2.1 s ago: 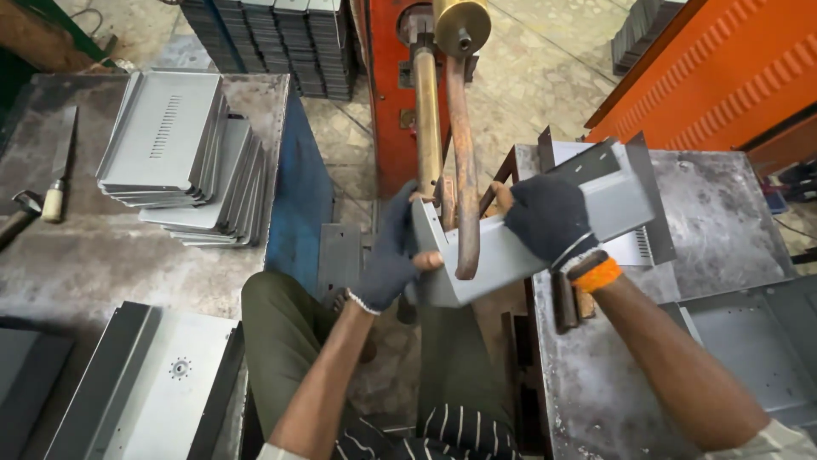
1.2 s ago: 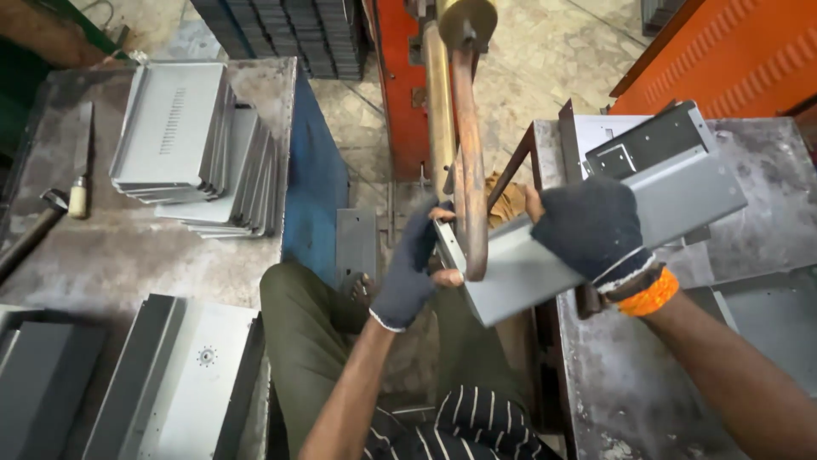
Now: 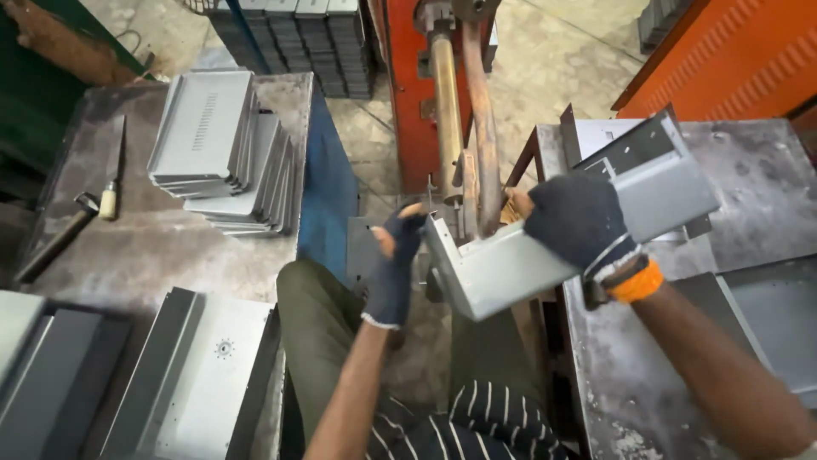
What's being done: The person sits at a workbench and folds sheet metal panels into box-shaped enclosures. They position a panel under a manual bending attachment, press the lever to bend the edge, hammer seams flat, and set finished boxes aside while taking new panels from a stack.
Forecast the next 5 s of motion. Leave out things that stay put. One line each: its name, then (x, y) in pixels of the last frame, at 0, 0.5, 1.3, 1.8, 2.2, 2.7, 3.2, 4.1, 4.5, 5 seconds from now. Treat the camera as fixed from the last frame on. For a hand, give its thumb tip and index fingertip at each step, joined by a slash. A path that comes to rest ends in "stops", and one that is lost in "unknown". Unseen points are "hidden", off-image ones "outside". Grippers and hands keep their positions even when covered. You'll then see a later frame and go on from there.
grey sheet metal enclosure: (568, 224) (481, 316) (359, 188) (354, 185) (358, 186) (367, 166) (367, 165) (664, 394) outside (812, 316)
left hand: (375, 230)/(417, 214) (368, 288)/(378, 300) (431, 178)/(408, 188) (432, 174)/(408, 188) (431, 173)/(410, 185) (452, 160)/(427, 159) (442, 162)/(420, 158) (776, 433)/(717, 425) (708, 402)/(719, 392) (606, 326)/(602, 319)
right hand: (517, 198)/(541, 215) (574, 265)/(555, 248) (477, 252)/(490, 200) (475, 248)/(489, 201) (482, 239)/(489, 194) (497, 190)/(494, 173) (490, 195)/(491, 178) outside outside (632, 284)/(641, 277)

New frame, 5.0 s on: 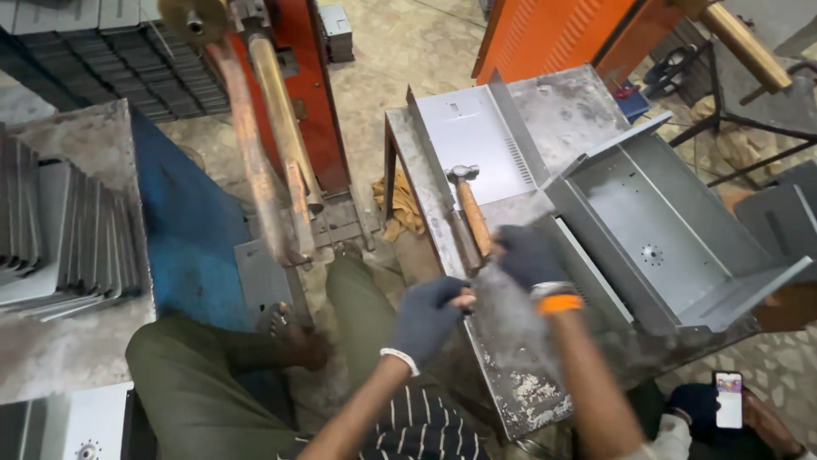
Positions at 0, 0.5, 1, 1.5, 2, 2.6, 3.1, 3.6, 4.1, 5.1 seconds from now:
folded enclosure body with holes: (70, 428) (70, 428) (70, 428) (70, 428) (70, 428) (70, 428) (70, 428) (70, 428) (70, 428) outside
long metal file: (462, 230) (445, 183) (346, 254) (315, 292) (293, 289) (283, 293) (289, 282) (418, 230) (447, 210) (355, 244)
left hand: (471, 298)/(468, 291) (349, 281)/(353, 281) (249, 159)/(272, 149) (267, 168)/(289, 167) (267, 150)/(279, 143) (270, 189)/(283, 182) (277, 168)/(294, 157) (254, 223)/(263, 219) (330, 256)/(331, 251) (119, 438)/(105, 426)
right hand: (497, 247)/(504, 238) (459, 209)/(469, 218) (392, 341)/(395, 320) (337, 327)/(322, 339) (314, 316)/(298, 331) (326, 354)/(313, 370) (333, 324)/(322, 342) (426, 236)/(426, 253) (448, 219)/(451, 192) outside/(8, 438)

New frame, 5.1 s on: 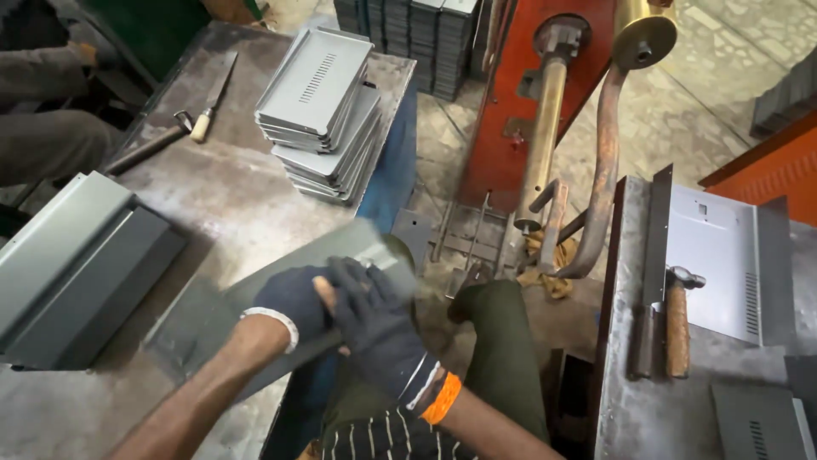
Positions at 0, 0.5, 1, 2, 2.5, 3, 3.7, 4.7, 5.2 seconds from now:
folded enclosure body with holes: (274, 313) (383, 267) (445, 267) (644, 187) (814, 236) (638, 258) (632, 257) (674, 197) (680, 196)
vented metal side panel: (314, 79) (314, 79) (311, 76) (356, 243) (425, 248) (476, 278) (493, 251) (526, 199) (523, 202)
left hand: (331, 309)/(324, 293) (436, 253)/(445, 217) (342, 111)/(333, 102) (373, 247)/(401, 247) (444, 259)/(467, 260) (458, 271)/(484, 294) (491, 258)/(503, 258) (552, 304)/(520, 195) (552, 308)/(514, 202)
right hand: (345, 336)/(331, 272) (423, 347)/(456, 282) (447, 322)/(501, 277) (553, 288)/(636, 235) (761, 332)/(756, 287) (608, 331)/(590, 309) (581, 341)/(576, 327) (625, 274)/(604, 261) (583, 280)/(612, 265)

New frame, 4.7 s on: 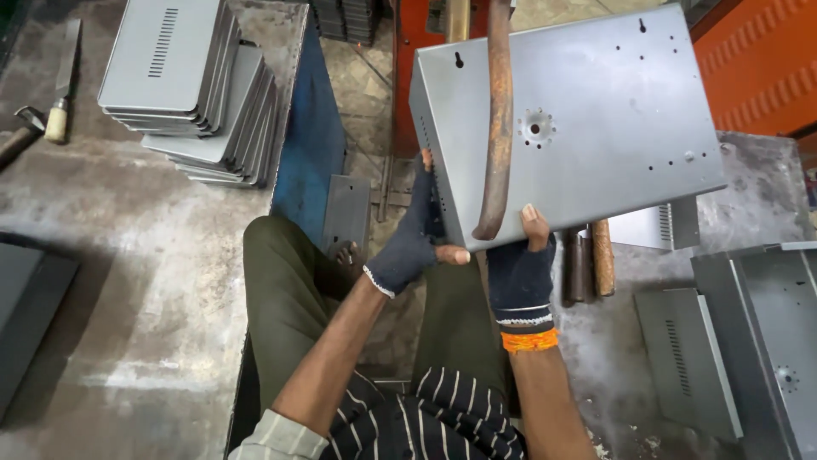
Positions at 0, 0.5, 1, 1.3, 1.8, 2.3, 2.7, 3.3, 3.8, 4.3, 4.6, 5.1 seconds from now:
folded enclosure body with holes: (566, 128) (572, 125) (556, 160) (511, 172) (551, 152) (558, 140) (563, 135) (563, 132) (536, 134) (491, 123) (462, 115) (466, 114)
vented metal side panel: (431, 153) (431, 156) (447, 225) (457, 267) (515, 263) hidden hidden hidden hidden hidden hidden hidden
left hand: (469, 262)/(423, 151) (470, 266)/(420, 159) (415, 245)/(399, 182) (376, 195)/(393, 153) (426, 203)/(450, 179) (422, 214)/(447, 191) (435, 210)/(458, 187) (470, 237)/(466, 191) (439, 236)/(414, 181) (388, 217)/(372, 181) (363, 202)/(351, 171) (355, 199)/(354, 192)
right hand: (536, 214)/(518, 204) (502, 226)/(526, 207) (533, 269)/(532, 251) (566, 247)/(548, 231) (628, 222)/(613, 223) (611, 235)/(622, 230) (628, 226)/(605, 206) (622, 211)/(605, 206) (620, 199)/(601, 202) (567, 193)/(551, 177) (565, 191)/(549, 171) (570, 196)/(557, 171)

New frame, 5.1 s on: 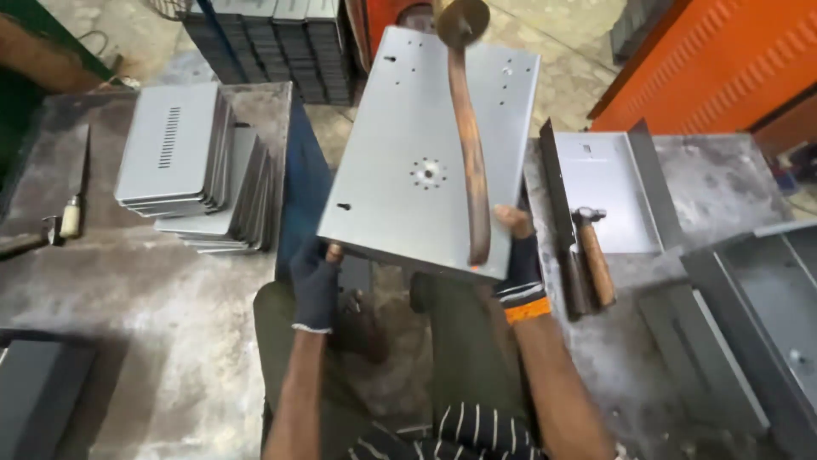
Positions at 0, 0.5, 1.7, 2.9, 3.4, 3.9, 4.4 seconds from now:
folded enclosure body with holes: (431, 156) (478, 235) (549, 225) (520, 193) (531, 208) (502, 332) (482, 361)
vented metal side panel: hidden (474, 298) (430, 267) (410, 243) (422, 259) (398, 351) hidden
left hand: (342, 248)/(340, 241) (414, 253)/(371, 233) (445, 284)/(420, 211) (422, 241)/(392, 184) (360, 218)/(411, 203) (305, 293)/(346, 273) (363, 316)/(373, 301)
right hand: (541, 214)/(526, 193) (525, 262)/(523, 251) (499, 191)/(525, 215) (471, 163)/(496, 178) (482, 179)/(513, 197) (500, 269)/(516, 295) (496, 301)/(499, 311)

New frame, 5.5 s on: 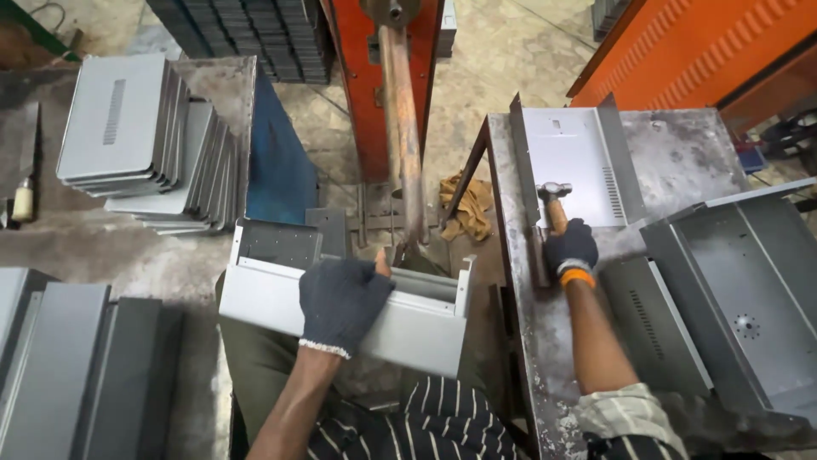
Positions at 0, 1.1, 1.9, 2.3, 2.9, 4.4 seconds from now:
folded enclosure body with holes: (347, 300) (396, 304) (465, 296) (463, 284) (388, 305) (301, 179)
ball-peen hammer with wooden handle: (558, 220) (515, 421) (474, 459) (473, 448) (573, 332) (552, 230)
left hand: (388, 254)/(375, 281) (367, 259)/(360, 291) (379, 285)/(386, 302) (388, 280)/(391, 305) (366, 277)/(364, 306) (360, 152)/(341, 166)
right hand: (550, 230)/(567, 230) (487, 411)/(497, 384) (437, 450)/(450, 421) (442, 429)/(462, 401) (550, 296)/(561, 290) (421, 236)/(435, 183)

